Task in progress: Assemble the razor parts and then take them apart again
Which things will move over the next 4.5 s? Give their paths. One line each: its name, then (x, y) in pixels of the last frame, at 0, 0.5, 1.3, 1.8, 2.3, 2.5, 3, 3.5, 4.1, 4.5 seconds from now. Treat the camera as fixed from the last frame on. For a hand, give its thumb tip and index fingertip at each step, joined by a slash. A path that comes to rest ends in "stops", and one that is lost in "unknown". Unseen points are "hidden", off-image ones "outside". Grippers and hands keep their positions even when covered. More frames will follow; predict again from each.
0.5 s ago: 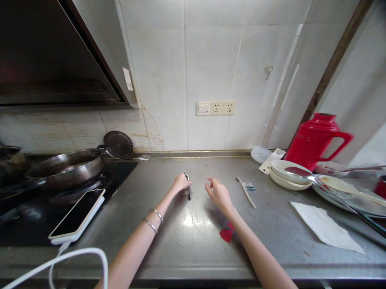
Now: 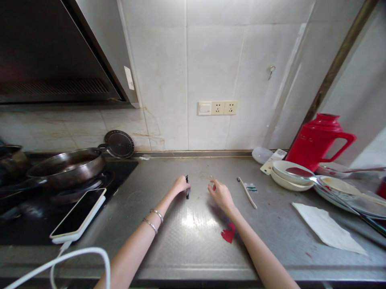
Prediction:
white toothbrush: (247, 193) (245, 192) (241, 189) (202, 192) (207, 197) stops
clear case of spare razor cartridges: (252, 188) (252, 188) (252, 188) (252, 188) (252, 188) (252, 188) (254, 186) (224, 188) (215, 186) (211, 187)
left hand: (188, 187)/(186, 188) (191, 190)/(186, 193) (191, 189)/(188, 192) (193, 190)/(190, 192) (186, 182)/(184, 187) (181, 178)/(180, 183) (190, 179)/(189, 182) (220, 197)/(216, 182) (214, 195)/(211, 185) (211, 194)/(206, 187)
right hand: (210, 186)/(210, 183) (229, 183)/(229, 185) (240, 192)/(242, 199) (203, 195)/(204, 198) (227, 186)/(223, 182) (256, 187)/(247, 177) (259, 191)/(250, 180) (229, 194)/(221, 180) (220, 194)/(214, 177) (224, 194)/(219, 179)

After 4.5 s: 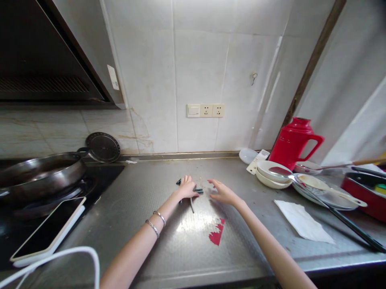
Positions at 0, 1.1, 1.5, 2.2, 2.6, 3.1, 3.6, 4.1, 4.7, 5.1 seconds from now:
black and silver razor handle: (180, 185) (179, 189) (180, 194) (180, 194) (180, 194) (180, 193) (172, 190) (173, 190) (175, 187) (184, 183)
dark razor blade head: (179, 181) (178, 182) (179, 182) (179, 182) (179, 182) (178, 181) (176, 179) (175, 178) (178, 173) (185, 175)
white toothbrush: (192, 205) (189, 193) stops
left hand: (200, 196)/(196, 189) (182, 194)/(179, 196) (175, 189)/(173, 193) (161, 187)/(161, 191) (169, 184)/(166, 189) (182, 185)/(180, 190) (175, 177)/(177, 183) (176, 177)/(176, 184) (178, 175)/(179, 184) (184, 178)/(186, 186)
right hand: (212, 196)/(207, 181) (191, 199)/(192, 202) (199, 187)/(202, 194) (213, 185)/(215, 191) (213, 185)/(215, 191) (213, 185)/(215, 191) (213, 185)/(215, 190) (213, 185)/(215, 191) (210, 179)/(211, 187) (188, 174)/(186, 181)

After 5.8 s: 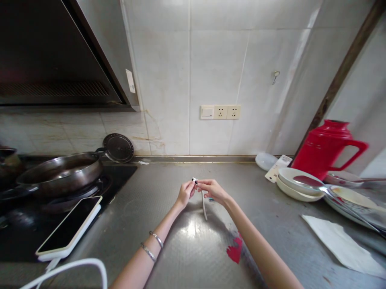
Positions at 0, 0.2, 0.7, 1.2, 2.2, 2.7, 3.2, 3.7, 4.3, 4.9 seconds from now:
white toothbrush: (204, 203) (204, 203) (204, 203) (203, 201) (217, 178) (214, 180) (211, 181) (212, 181) (214, 182) (211, 182)
left hand: (195, 180)/(196, 189) (192, 179)/(195, 188) (188, 177)/(192, 185) (188, 179)/(193, 185) (203, 187)/(200, 187) stops
right hand: (198, 185)/(194, 185) (197, 183)/(194, 183) (192, 182)/(190, 181) (202, 199)/(203, 199) (223, 183)/(217, 177) (222, 185)/(215, 179) (219, 186)/(212, 179) stops

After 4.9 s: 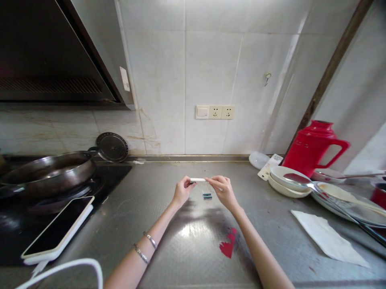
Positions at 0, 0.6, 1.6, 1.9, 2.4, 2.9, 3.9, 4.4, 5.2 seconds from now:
white toothbrush: (204, 180) (210, 180) (206, 180) (210, 178) (208, 179) (201, 191) stops
left hand: (196, 183)/(192, 185) (196, 183)/(192, 184) (196, 184)/(192, 184) (194, 181)/(191, 182) (187, 178)/(191, 182) (192, 181)/(192, 184) stops
right hand: (213, 183)/(207, 179) (213, 183)/(209, 179) (212, 184)/(207, 180) (216, 183)/(211, 178) (208, 181)/(207, 176) (200, 194)/(198, 186) (202, 195)/(202, 186) stops

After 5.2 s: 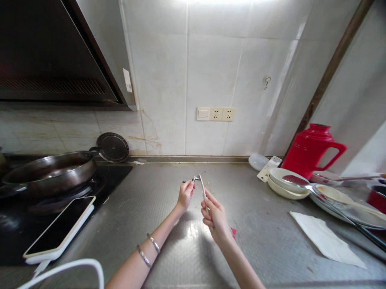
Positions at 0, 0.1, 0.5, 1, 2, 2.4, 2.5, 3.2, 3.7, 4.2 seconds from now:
white toothbrush: (204, 192) (203, 195) (202, 196) (204, 193) (205, 190) (205, 189) (202, 194) (208, 188) (212, 172) (213, 176)
right hand: (204, 198)/(204, 190) (204, 200)/(203, 191) (203, 201)/(202, 192) (204, 199)/(203, 190) (204, 197)/(204, 188) (203, 197)/(204, 188) (202, 199)/(202, 190) (208, 195)/(208, 187) (213, 176)/(209, 178) (215, 179)/(211, 180)

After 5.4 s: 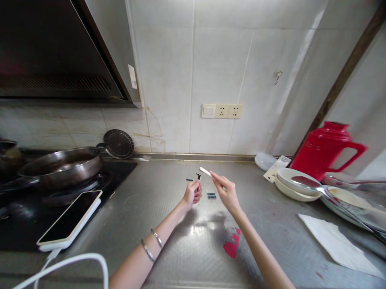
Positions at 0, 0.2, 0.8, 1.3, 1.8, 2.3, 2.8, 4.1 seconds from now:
white toothbrush: (210, 175) (210, 182) (210, 177) (220, 179) (217, 179) (207, 187) (204, 187) (200, 193)
right hand: (214, 182)/(211, 175) (214, 185)/(210, 178) (214, 184)/(210, 176) (225, 187)/(221, 178) (220, 188)/(216, 179) (208, 192)/(205, 194) (205, 194)/(202, 199) (202, 198)/(198, 201)

